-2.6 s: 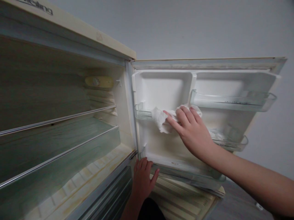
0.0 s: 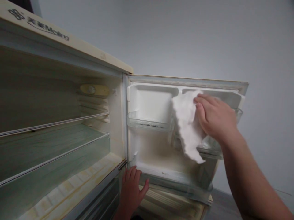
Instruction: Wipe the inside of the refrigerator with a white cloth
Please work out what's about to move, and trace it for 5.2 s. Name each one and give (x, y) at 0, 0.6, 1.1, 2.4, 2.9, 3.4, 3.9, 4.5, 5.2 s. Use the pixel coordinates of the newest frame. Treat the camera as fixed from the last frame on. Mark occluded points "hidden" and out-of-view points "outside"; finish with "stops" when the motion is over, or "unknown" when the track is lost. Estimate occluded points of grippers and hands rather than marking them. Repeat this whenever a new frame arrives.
white cloth: hidden (183, 124) hidden (186, 112) (185, 117) stops
refrigerator door with clear shelves: (178, 134) (171, 132) (172, 130) (177, 132) stops

